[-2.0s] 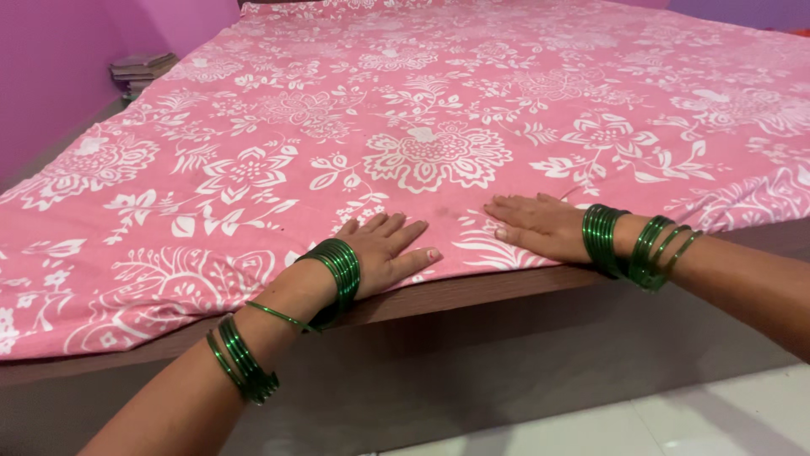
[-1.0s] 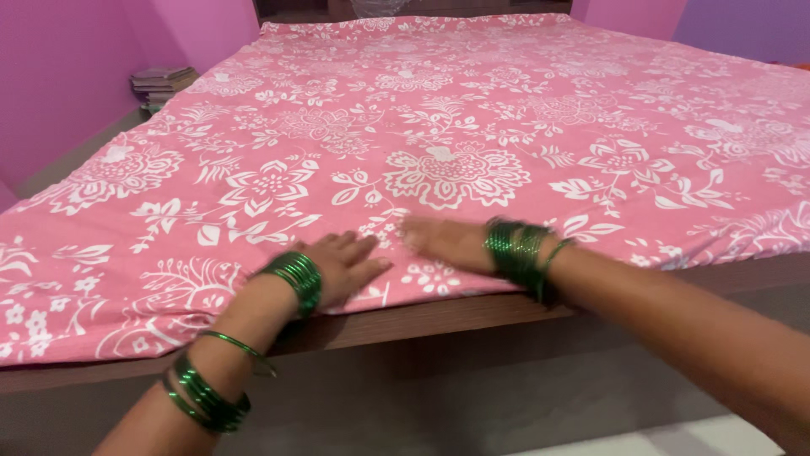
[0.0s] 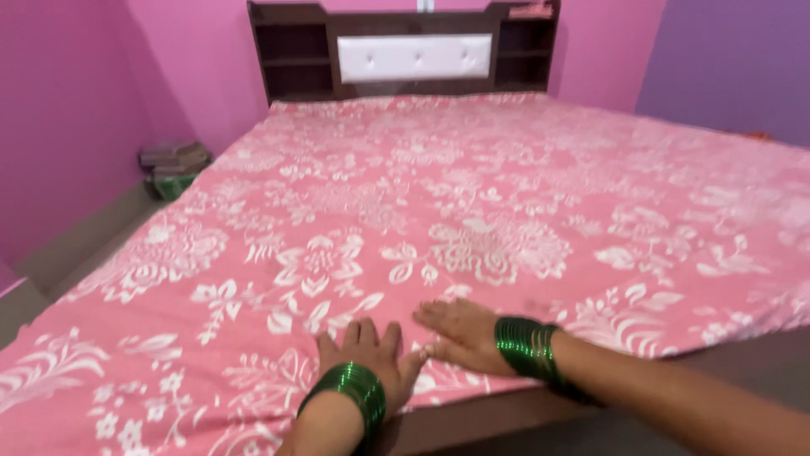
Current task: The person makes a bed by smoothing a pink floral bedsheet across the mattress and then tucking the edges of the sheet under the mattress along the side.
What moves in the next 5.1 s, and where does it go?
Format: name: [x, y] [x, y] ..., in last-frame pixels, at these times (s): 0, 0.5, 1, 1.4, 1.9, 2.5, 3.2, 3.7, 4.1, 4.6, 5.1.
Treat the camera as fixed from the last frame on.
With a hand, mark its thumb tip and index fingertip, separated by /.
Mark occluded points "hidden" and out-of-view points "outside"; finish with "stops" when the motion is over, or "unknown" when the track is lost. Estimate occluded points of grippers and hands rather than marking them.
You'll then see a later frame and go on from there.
pink floral bedsheet: [449, 213] [461, 204] [480, 205] [478, 192] [470, 189] [401, 212] [347, 224] [342, 227] [337, 227] [340, 221] [336, 220]
maroon checked mattress: hidden hidden hidden hidden hidden hidden hidden hidden [308, 357] [293, 340] [303, 342]
left hand: [421, 347]/[391, 320] [424, 354]/[392, 325] [407, 363]/[391, 330] [387, 362]/[375, 331] [416, 355]/[385, 326] [340, 331]/[337, 306] [200, 377]/[204, 369] [206, 392]/[215, 356] [221, 385]/[229, 309] [218, 333]/[236, 311] [235, 357]/[262, 330]
right hand: [428, 350]/[419, 309] [434, 355]/[422, 318] [453, 321]/[435, 294] [462, 286]/[449, 261] [428, 319]/[404, 297] [401, 316]/[408, 286] [313, 380]/[295, 344] [344, 418]/[281, 349] [315, 319]/[269, 275] [315, 303]/[265, 252] [280, 307]/[289, 276]

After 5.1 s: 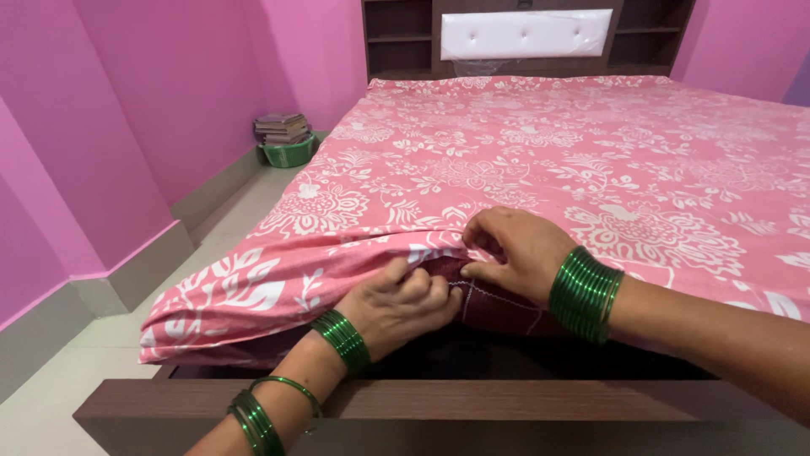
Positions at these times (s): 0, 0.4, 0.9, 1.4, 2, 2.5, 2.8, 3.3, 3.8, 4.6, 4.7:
maroon checked mattress: [487, 304] [488, 297] [285, 346] [471, 303] [461, 297] [277, 344] [517, 321] hidden hidden hidden hidden
left hand: [421, 309]/[449, 288] [429, 307]/[457, 276] [420, 314]/[429, 304] [399, 313]/[425, 281] [434, 273]/[436, 260] [426, 279]/[423, 299] [371, 325]/[351, 351] [430, 281]/[400, 248] [426, 267]/[424, 235] [430, 277]/[435, 225] [429, 278]/[434, 226]
right hand: [466, 269]/[472, 241] [477, 237]/[479, 229] [469, 253]/[457, 253] [478, 278]/[456, 208] [474, 265]/[457, 206] [479, 271]/[453, 219] [479, 263]/[461, 212] [481, 266]/[461, 213] [485, 311]/[476, 262] [491, 353]/[462, 339] [499, 349]/[459, 329]

